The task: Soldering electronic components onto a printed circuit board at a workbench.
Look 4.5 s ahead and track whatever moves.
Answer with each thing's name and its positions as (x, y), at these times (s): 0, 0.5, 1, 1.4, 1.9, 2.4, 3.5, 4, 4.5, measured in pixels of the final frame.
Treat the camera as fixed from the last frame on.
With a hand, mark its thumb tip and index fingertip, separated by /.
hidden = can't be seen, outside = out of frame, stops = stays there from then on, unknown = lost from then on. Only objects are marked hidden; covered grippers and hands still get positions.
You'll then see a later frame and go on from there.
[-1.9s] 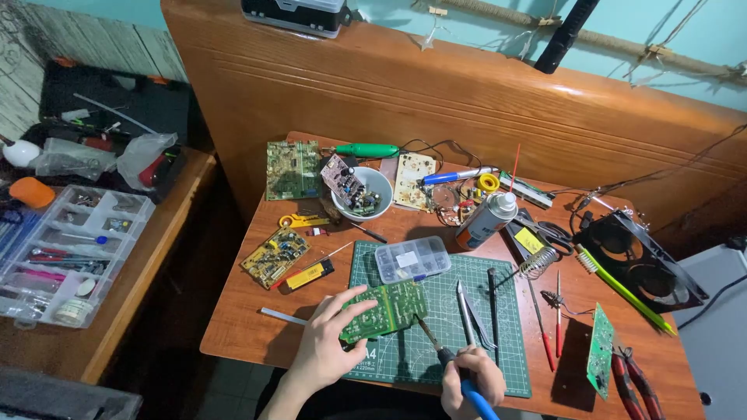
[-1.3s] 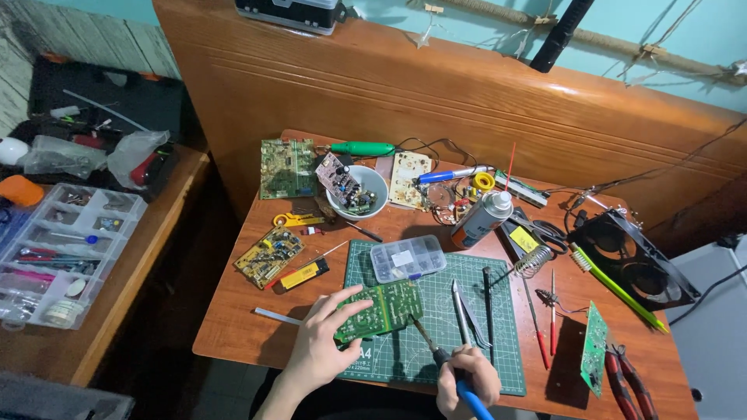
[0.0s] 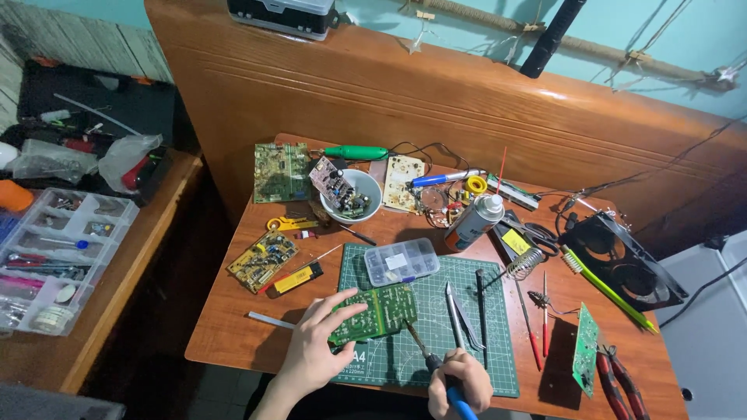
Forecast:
right hand: (437, 370)/(438, 376) (430, 370)/(433, 376) (437, 371)/(438, 376) (434, 364)/(437, 373) (440, 361)/(441, 367) (446, 359)/(444, 364) (446, 355)/(446, 364) (452, 361)/(450, 363) (452, 356)/(449, 360)

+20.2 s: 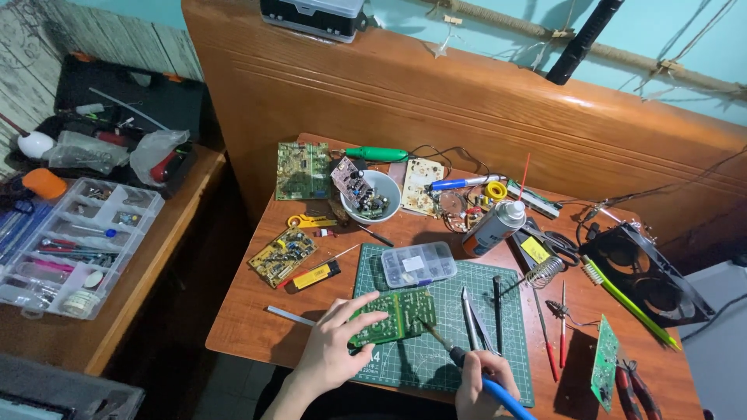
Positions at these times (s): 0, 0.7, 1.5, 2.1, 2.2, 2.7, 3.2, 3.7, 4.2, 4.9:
right hand: (475, 350)/(471, 358) (467, 351)/(468, 360) (469, 353)/(469, 360) (467, 362)/(469, 361) (465, 360)/(468, 361) (461, 360)/(465, 361) (457, 365)/(460, 363) (460, 365)/(464, 364) (474, 359)/(470, 359) (475, 351)/(470, 359)

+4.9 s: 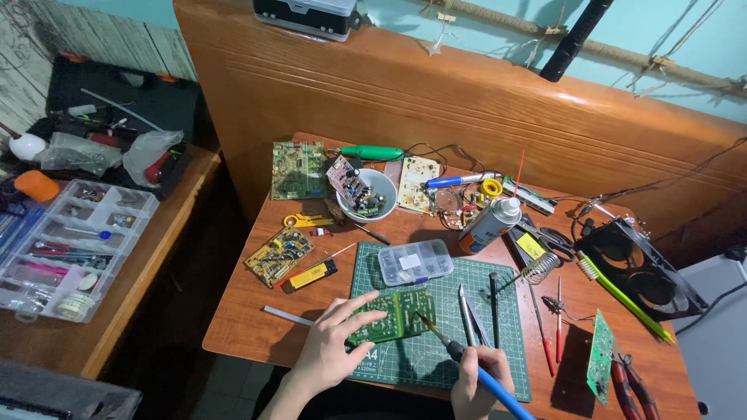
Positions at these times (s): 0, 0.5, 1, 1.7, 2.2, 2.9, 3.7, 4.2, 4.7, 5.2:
blue-handled soldering iron: (470, 365) (474, 370) (479, 367) (523, 352) (511, 345) (469, 364) (465, 369) (465, 370) (472, 355) (466, 334)
left hand: (371, 344)/(386, 314) (371, 342)/(383, 303) (373, 341)/(375, 292) (374, 341)/(374, 293) (374, 340)/(373, 292) (370, 333)/(372, 289) (369, 336)/(379, 299) (368, 336)/(378, 300) (367, 332)/(377, 291) (375, 336)/(377, 283)
right hand: (472, 348)/(467, 356) (479, 353)/(474, 361) (481, 350)/(478, 356) (516, 348)/(521, 338) (505, 340)/(508, 329) (469, 352)/(467, 357) (467, 355)/(463, 361) (466, 355)/(463, 361) (486, 343)/(478, 342) (466, 327)/(467, 331)

